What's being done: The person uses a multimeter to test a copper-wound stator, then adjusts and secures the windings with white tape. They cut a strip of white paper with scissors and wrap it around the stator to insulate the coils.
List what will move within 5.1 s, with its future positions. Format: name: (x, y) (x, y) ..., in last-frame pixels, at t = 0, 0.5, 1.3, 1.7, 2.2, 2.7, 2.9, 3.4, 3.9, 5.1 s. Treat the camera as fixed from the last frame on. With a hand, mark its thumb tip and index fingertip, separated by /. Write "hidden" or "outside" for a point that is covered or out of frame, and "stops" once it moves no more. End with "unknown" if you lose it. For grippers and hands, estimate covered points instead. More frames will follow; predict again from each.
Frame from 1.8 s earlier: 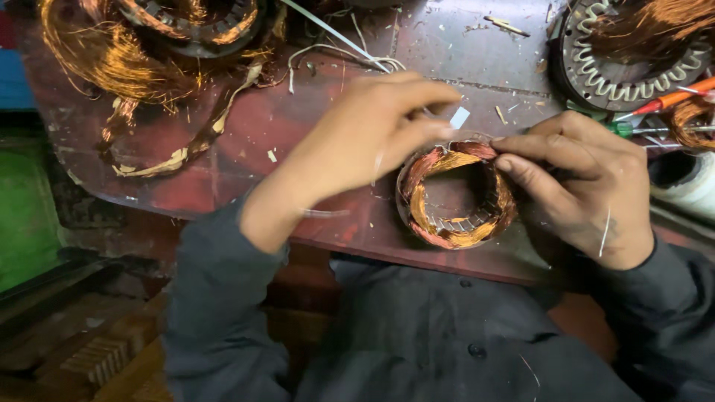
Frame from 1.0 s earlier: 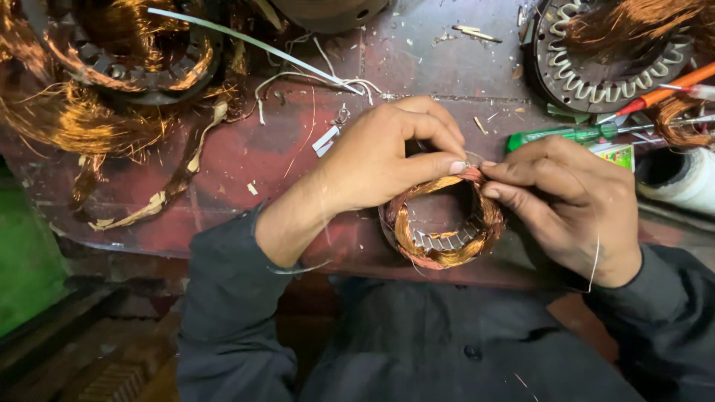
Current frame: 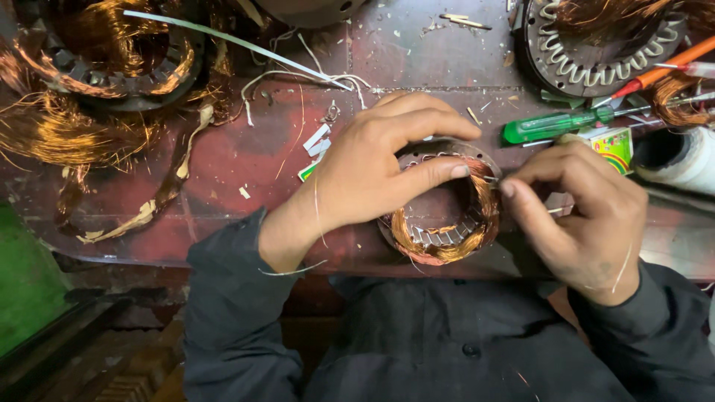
copper-wound stator ring: (440, 204) (445, 206) (449, 208) (449, 210) (452, 209) (448, 209) (449, 210) (445, 202) (452, 182) (456, 189)
left hand: (461, 169)/(467, 138) (467, 189)/(480, 169) (475, 189)/(487, 165) (476, 194)/(495, 168) (469, 215)/(504, 188) (466, 199)/(488, 149) (464, 186)/(483, 157) (465, 172)/(475, 119) (330, 154)/(326, 125) (413, 244)/(390, 152)
right hand: (512, 185)/(524, 182) (529, 188)/(550, 191) (505, 187)/(518, 173) (508, 210)/(524, 187) (518, 193)/(521, 195) (514, 200)/(517, 184) (507, 208)/(519, 189) (490, 253)/(480, 237) (465, 252)/(472, 217) (514, 246)/(491, 217)

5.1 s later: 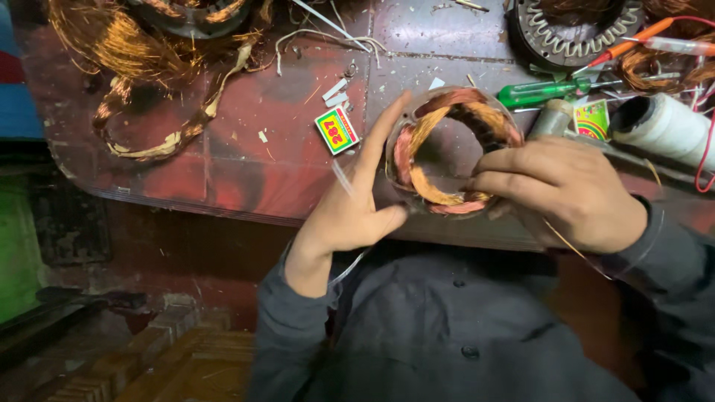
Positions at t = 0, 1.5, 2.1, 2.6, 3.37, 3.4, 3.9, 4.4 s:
copper-wound stator ring: (454, 152) (439, 130) (441, 139) (440, 145) (439, 135) stops
left hand: (412, 205)/(399, 103) (427, 202)/(440, 151) (417, 208)/(439, 167) (432, 206)/(423, 177) (391, 196)/(390, 143) (380, 195)/(375, 143) (395, 205)/(392, 168) (421, 195)/(423, 164)
right hand: (504, 211)/(484, 177) (441, 218)/(429, 198) (449, 197)/(452, 171) (439, 213)/(452, 180) (439, 208)/(453, 153) (435, 211)/(452, 151) (497, 163)/(468, 136) (443, 199)/(443, 167)

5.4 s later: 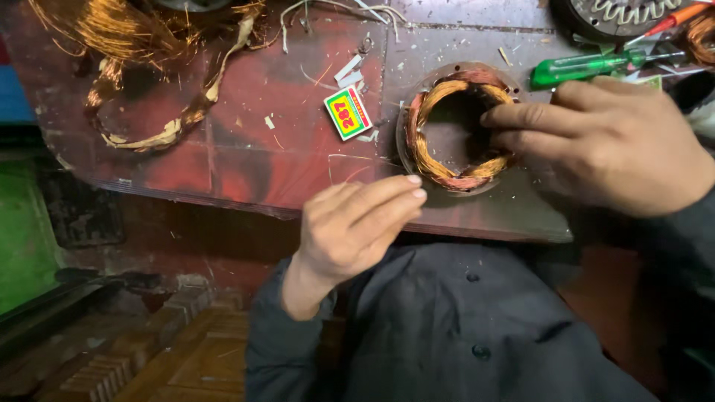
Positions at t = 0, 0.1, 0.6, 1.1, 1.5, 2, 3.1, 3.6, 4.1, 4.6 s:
copper-wound stator ring: (460, 128) (462, 128) (464, 127) (467, 124) (497, 135) (517, 61) (495, 67) (462, 55) (453, 91) (460, 96)
left hand: (415, 209)/(416, 188) (437, 218)/(437, 181) (459, 192)/(451, 166) (347, 268)/(275, 283) (441, 172)/(406, 104) (459, 111)/(410, 26) (473, 160)/(379, 58) (473, 139)/(384, 19) (465, 159)/(380, 52) (449, 198)/(460, 156)
right hand: (536, 158)/(503, 129) (532, 186)/(490, 140) (464, 183)/(471, 160) (468, 197)/(478, 150) (618, 154)/(516, 106) (657, 69)/(560, 58) (602, 30)/outside (527, 59)/outside (512, 106)/outside (527, 225)/(488, 201)

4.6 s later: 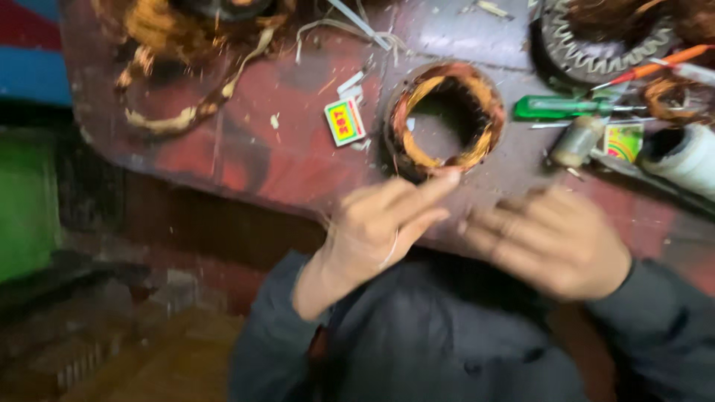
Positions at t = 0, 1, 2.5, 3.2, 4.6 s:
copper-wound stator ring: (446, 121) (446, 121) (446, 121) (446, 121) (468, 130)
left hand: (431, 214)/(442, 175) (430, 301)/(443, 281) (352, 238)/(357, 213) (221, 199)/(211, 204) (416, 101)/(427, 76)
right hand: (498, 247)/(463, 219) (474, 231)/(452, 207) (559, 231)/(554, 222) (538, 341)/(491, 308) (469, 175)/(471, 149)

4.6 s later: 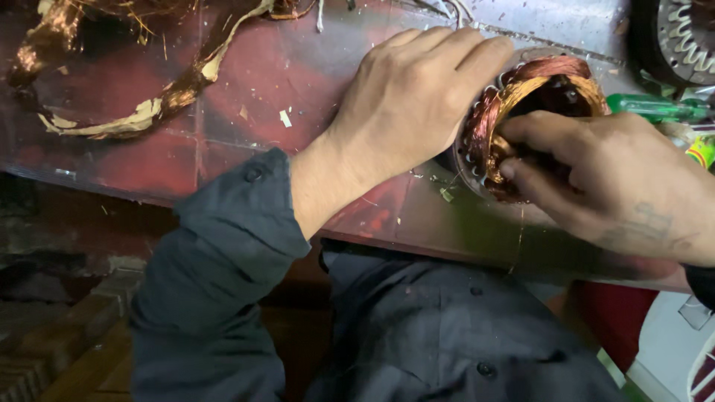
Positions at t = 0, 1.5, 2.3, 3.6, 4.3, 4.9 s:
copper-wound stator ring: (531, 125) (535, 127) (523, 131) (521, 134) stops
left hand: (470, 85)/(493, 54) (509, 93)/(532, 25) (485, 84)/(491, 63) (499, 88)/(504, 71) (481, 102)/(504, 19) (465, 101)/(496, 29)
right hand: (515, 175)/(513, 139) (551, 101)/(540, 61) (532, 106)/(524, 94) (515, 114)/(512, 87) (517, 108)/(516, 75) (516, 114)/(513, 92)

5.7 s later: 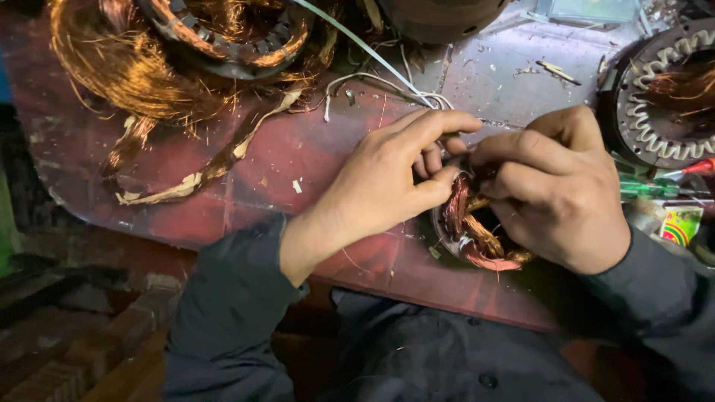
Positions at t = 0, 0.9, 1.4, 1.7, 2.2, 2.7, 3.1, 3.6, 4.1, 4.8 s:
copper-wound stator ring: (489, 208) (501, 204) (504, 208) (499, 209) (501, 211) (498, 209) (495, 214) (496, 216) stops
left hand: (451, 175)/(472, 124) (437, 173)/(485, 129) (438, 259)/(505, 129) (437, 258)/(504, 122) (432, 261)/(497, 130) (489, 170)/(519, 131) (502, 175)/(492, 172) (523, 175)/(513, 160) (528, 180)/(531, 164) (531, 156)/(529, 143)
right hand: (496, 195)/(499, 194) (583, 210)/(617, 147) (530, 193)/(563, 170) (533, 185)/(549, 186) (521, 203)/(563, 187) (581, 179)/(588, 173) (568, 183)/(571, 178) (547, 208)/(554, 180) (557, 188)/(561, 182) (544, 200)/(551, 179)

